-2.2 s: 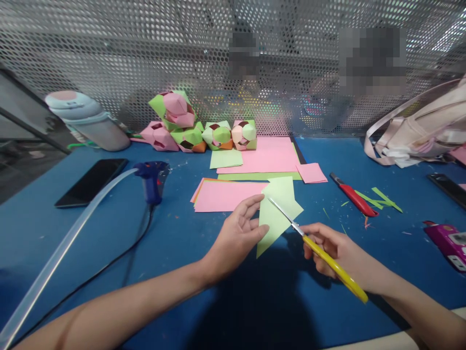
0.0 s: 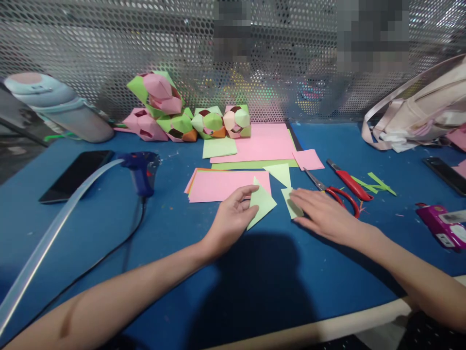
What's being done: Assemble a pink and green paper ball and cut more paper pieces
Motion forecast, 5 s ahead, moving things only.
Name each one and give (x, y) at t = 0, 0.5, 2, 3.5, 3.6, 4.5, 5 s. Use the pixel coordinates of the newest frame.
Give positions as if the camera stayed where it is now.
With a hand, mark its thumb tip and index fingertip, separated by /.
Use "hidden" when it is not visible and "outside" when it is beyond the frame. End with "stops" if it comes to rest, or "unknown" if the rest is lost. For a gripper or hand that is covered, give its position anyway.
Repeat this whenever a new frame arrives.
folded green paper triangle: (261, 203) (267, 207) (281, 164) stops
small green paper rectangle: (292, 202) (290, 197) (290, 200) (345, 183) stops
pink paper strip: (228, 186) (228, 186) (228, 186) (230, 185) (230, 185) (284, 234) (299, 241)
left hand: (262, 207)/(259, 189) (267, 214)/(267, 194) (266, 221)/(277, 220) (249, 196)/(248, 195) (247, 192)/(247, 195) (269, 260)/(276, 272) (259, 211)/(265, 201)
right hand: (298, 219)/(290, 202) (288, 217)/(284, 212) (293, 217)/(291, 210) (313, 192)/(312, 192) (311, 194)/(310, 193) (284, 204)/(280, 197) (288, 202)/(289, 202)

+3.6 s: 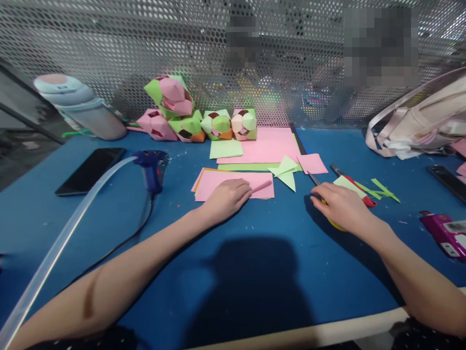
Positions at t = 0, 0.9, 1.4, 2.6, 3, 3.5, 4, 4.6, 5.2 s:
pink paper strip: (237, 185) (289, 233) (303, 242) (307, 252) (309, 252) (309, 253) stops
left hand: (252, 192)/(251, 195) (273, 260)/(279, 271) (263, 211)/(269, 202) (260, 213)/(263, 217) (260, 213)/(263, 217) (261, 213)/(263, 217) (257, 209)/(263, 211) (268, 234)/(269, 233) (272, 235)/(269, 239)
right hand: (314, 197)/(313, 196) (288, 205)/(284, 198) (292, 204)/(293, 204) (287, 234)/(279, 232) (287, 238)/(281, 236) (289, 239)/(280, 237) (291, 244)/(278, 236) stops

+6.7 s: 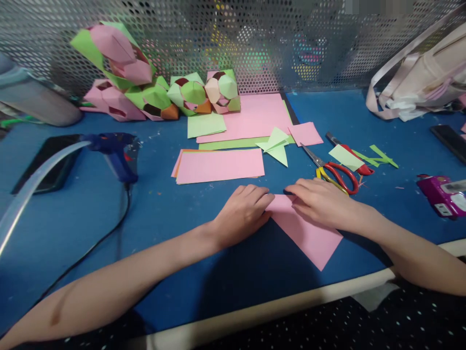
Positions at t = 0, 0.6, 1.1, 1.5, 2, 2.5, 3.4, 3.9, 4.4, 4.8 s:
red and yellow handled scissors: (328, 171) (328, 173) (327, 170) (321, 164) (296, 170) (301, 191) stops
pink paper strip: (307, 228) (280, 174) (250, 145) (246, 142) (236, 136) (241, 134) (249, 137) (240, 132) (240, 142) (246, 142)
left hand: (269, 211)/(273, 201) (252, 187)/(247, 189) (245, 176)/(238, 165) (244, 174)/(236, 163) (233, 165)/(225, 155) (236, 170)/(226, 153) (241, 177)/(232, 152) (237, 174)/(233, 155) (240, 176)/(238, 159) (244, 180)/(242, 165)
right hand: (296, 199)/(287, 193) (333, 176)/(330, 172) (336, 180)/(334, 168) (318, 174)/(316, 152) (282, 178)/(280, 166) (288, 203)/(281, 190) (283, 208)/(278, 194) (286, 206)/(281, 193) (289, 204)/(284, 195) (284, 204)/(282, 198)

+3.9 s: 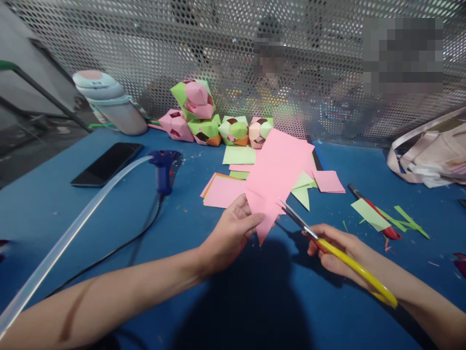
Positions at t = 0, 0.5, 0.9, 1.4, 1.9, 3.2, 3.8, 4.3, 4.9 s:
red and yellow handled scissors: (329, 248) (326, 244) (325, 244) (326, 245) (324, 247) (314, 247) (313, 247) (312, 248) (307, 247)
pink paper strip: (277, 174) (275, 181) (281, 183) (285, 182) (282, 193) (280, 205) (281, 199) (281, 207) (281, 207)
folded pink paper triangle: hidden hidden hidden hidden hidden hidden hidden (278, 247) (251, 206)
left hand: (269, 213)/(266, 193) (269, 214)/(268, 196) (273, 220)/(271, 203) (274, 221)/(273, 204) (276, 225)/(275, 208) (282, 235)/(283, 224) (283, 239)/(282, 231) (284, 248)/(288, 236) (247, 186)/(255, 197)
right hand: (314, 260)/(305, 241) (312, 255)/(305, 241) (309, 255)/(304, 245) (310, 257)/(305, 247) (309, 258)/(304, 247) (297, 258)/(296, 248) (297, 258)/(296, 249) (297, 261)/(295, 249) (313, 255)/(297, 241)

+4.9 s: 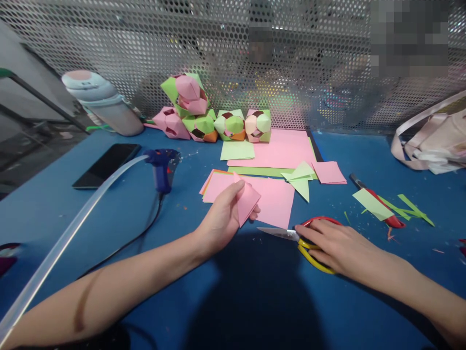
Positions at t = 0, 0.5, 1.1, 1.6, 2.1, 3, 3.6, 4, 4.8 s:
red and yellow handled scissors: (306, 239) (309, 241) (309, 241) (309, 241) (309, 241) (303, 241) (356, 225) stops
pink paper strip: (276, 202) (276, 202) (276, 202) (276, 204) (277, 200) (267, 191) (285, 209) (283, 243) (283, 244)
folded pink paper triangle: (247, 201) (266, 220) (301, 184) (307, 175) stops
left hand: (244, 181)/(252, 192) (271, 210)/(274, 212) (271, 210)/(272, 201) (267, 219)/(270, 201) (268, 206)/(266, 190) (254, 196)/(254, 180) (264, 213)/(265, 186) (274, 220)/(274, 204) (267, 217)/(271, 215)
right hand: (313, 247)/(298, 234) (290, 243)/(289, 233) (312, 185)/(312, 190) (298, 212)/(295, 206) (288, 228)/(285, 211) (299, 251)/(291, 242) (310, 194)/(305, 187) (293, 220)/(291, 221) (296, 231)/(284, 215)

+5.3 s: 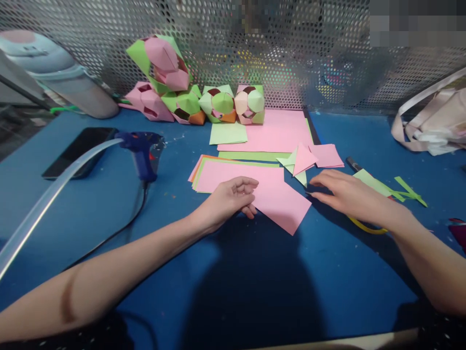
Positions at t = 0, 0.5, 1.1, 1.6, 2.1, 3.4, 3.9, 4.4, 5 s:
pink paper strip: (281, 204) (290, 220) (287, 231) stops
left hand: (260, 197)/(258, 185) (259, 213)/(267, 203) (259, 210)/(261, 212) (257, 211)/(261, 215) (257, 211)/(261, 215) (257, 210)/(259, 214) (273, 250)/(284, 240) (271, 240)/(261, 222) (283, 257)/(278, 237)
right hand: (313, 195)/(309, 190) (291, 202)/(288, 200) (291, 224)/(278, 221) (289, 232)/(277, 229) (287, 236)/(278, 231) (290, 241)/(284, 236) (287, 242)/(292, 240) (289, 244)/(295, 241) (295, 244)/(300, 246)

